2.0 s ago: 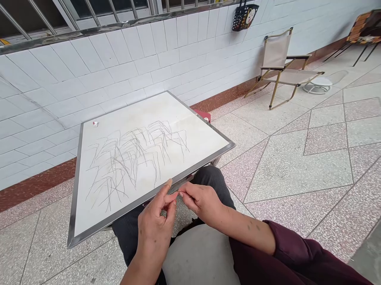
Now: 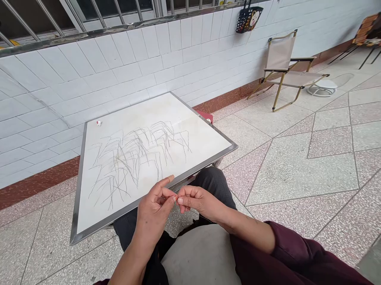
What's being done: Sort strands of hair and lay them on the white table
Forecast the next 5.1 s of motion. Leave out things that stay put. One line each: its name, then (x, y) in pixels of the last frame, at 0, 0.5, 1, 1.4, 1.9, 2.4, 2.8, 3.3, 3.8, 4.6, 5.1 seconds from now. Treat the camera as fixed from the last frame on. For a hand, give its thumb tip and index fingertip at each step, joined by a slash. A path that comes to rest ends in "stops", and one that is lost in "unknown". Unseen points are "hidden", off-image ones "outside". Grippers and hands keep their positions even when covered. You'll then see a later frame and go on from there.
thin strand of hair: (177, 196) (174, 195) (172, 195) (169, 196) (170, 196) (166, 195) (164, 196) (169, 205) (175, 206) (159, 210) (166, 190)
left hand: (176, 194)/(174, 178) (172, 192)/(168, 177) (171, 191)/(168, 178) (168, 191)/(165, 179) (166, 191)/(164, 179) (156, 188)/(154, 177) (145, 185)/(143, 172) (148, 180)/(146, 165) (138, 182)/(139, 173) (147, 191)/(144, 181) (168, 193)/(171, 189)
right hand: (177, 199)/(180, 205) (176, 197)/(177, 204) (176, 199)/(172, 201) (177, 198)/(171, 201) (176, 200)/(172, 203) (179, 199)/(176, 204) (185, 200)/(185, 207) (173, 197)/(171, 196) (165, 189)/(166, 195) (165, 219)/(169, 224) (166, 188)/(162, 187)

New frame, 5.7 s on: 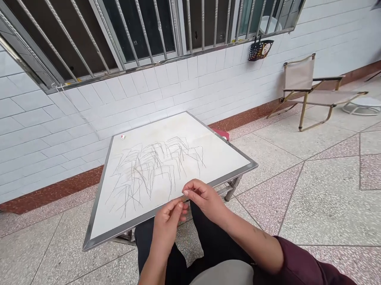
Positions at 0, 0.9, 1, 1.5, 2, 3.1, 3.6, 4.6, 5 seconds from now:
thin strand of hair: (184, 198) (198, 210) (198, 210) (187, 184) (189, 185) (182, 189) (182, 190) (198, 211) (183, 195)
left hand: (182, 202)/(185, 197) (181, 193)/(181, 180) (182, 192)/(181, 179) (188, 185)/(184, 176) (190, 181)/(182, 171) (180, 184)/(171, 175) (181, 185)/(172, 176) (171, 183)/(168, 177) (181, 192)/(175, 179)
right hand: (184, 191)/(184, 194) (188, 188)/(182, 191) (188, 188)/(183, 191) (191, 183)/(187, 186) (192, 185)/(190, 187) (188, 190)/(183, 191) (187, 192)/(183, 194) (189, 194)/(184, 193) (187, 195)/(185, 197)

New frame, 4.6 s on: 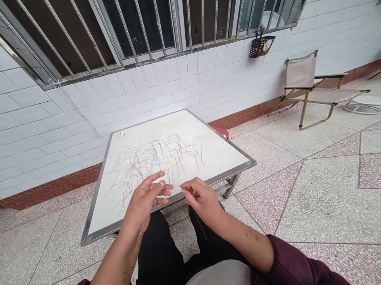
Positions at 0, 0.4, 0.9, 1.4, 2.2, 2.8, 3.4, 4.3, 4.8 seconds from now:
thin strand of hair: (193, 207) (179, 192) (175, 191) (174, 192) (179, 197) (176, 197) (174, 198) (185, 221) (171, 213)
left hand: (166, 180)/(164, 174) (177, 188)/(172, 175) (175, 185)/(169, 173) (174, 186)/(169, 175) (173, 194)/(166, 181) (173, 195)/(164, 182) (171, 195)/(162, 183) (167, 197)/(159, 185) (163, 199)/(155, 186)
right hand: (186, 191)/(180, 190) (184, 192)/(181, 194) (180, 193)/(176, 196) (179, 197)/(176, 197) (181, 198)/(178, 200) (178, 199)/(177, 202) (176, 200)/(176, 202) (173, 206)/(174, 204) (169, 218)/(167, 210)

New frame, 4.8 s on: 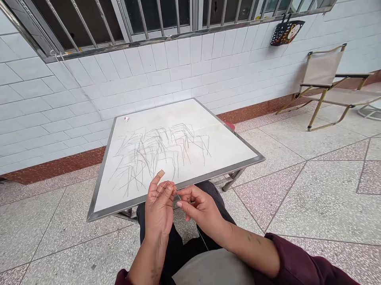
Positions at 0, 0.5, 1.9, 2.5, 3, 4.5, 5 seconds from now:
thin strand of hair: (180, 199) (181, 207) (174, 204) (172, 203) (183, 191) (180, 215) (183, 217)
left hand: (173, 185)/(163, 172) (172, 187)/(163, 174) (164, 185)/(156, 175) (165, 184)/(157, 173) (184, 189)/(175, 176) (189, 198)/(184, 182) (190, 198)/(186, 183)
right hand: (178, 203)/(176, 196) (176, 208)/(176, 201) (177, 214)/(172, 203) (176, 213)/(172, 204) (183, 188)/(183, 190) stops

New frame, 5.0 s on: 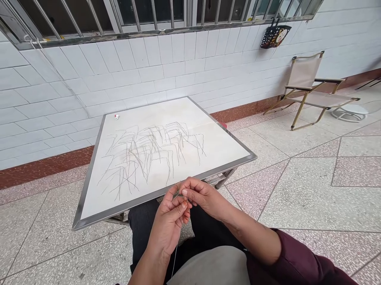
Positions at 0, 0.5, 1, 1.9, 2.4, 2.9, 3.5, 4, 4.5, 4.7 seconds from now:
thin strand of hair: (181, 222) (183, 223) (177, 200) (177, 209) (177, 210) (197, 201) (199, 202) (199, 204) (186, 201) (185, 197)
left hand: (189, 201)/(183, 184) (191, 203)/(184, 187) (170, 192)/(167, 180) (175, 191)/(167, 179) (174, 192)/(166, 181) (176, 190)/(169, 182) (178, 189)/(172, 182) (178, 191)/(171, 183) (182, 193)/(175, 184) (180, 193)/(175, 186)
right hand: (183, 191)/(182, 195) (185, 192)/(184, 191) (182, 191)/(178, 193) (181, 193)/(176, 196) (181, 194)/(175, 196) (196, 173)/(194, 171) (196, 180)/(194, 177) (201, 180)/(198, 178) (189, 197)/(186, 193) (187, 197)/(183, 197)

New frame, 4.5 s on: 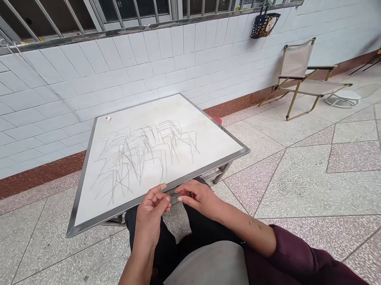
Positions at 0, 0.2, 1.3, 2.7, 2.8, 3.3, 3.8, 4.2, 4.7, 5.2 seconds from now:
thin strand of hair: (176, 203) (175, 199) (178, 212) (168, 201) (169, 200) (171, 202) (171, 201) (176, 203) (169, 221) (168, 210)
left hand: (171, 194)/(165, 186) (169, 195)/(165, 187) (163, 197)/(158, 186) (153, 201)/(159, 197) (165, 208)/(171, 203) (173, 211)/(178, 212) (172, 210)/(180, 214) (175, 211)/(182, 215) (172, 207)/(176, 215) (169, 205)/(170, 193)
right hand: (180, 198)/(177, 194) (177, 198)/(174, 198) (173, 207)/(169, 203) (165, 189)/(167, 190) (165, 189)/(167, 190) (167, 189)/(169, 192) (170, 188)/(168, 192) (175, 185)/(172, 190) (168, 199)/(166, 195) (167, 204)/(164, 194)

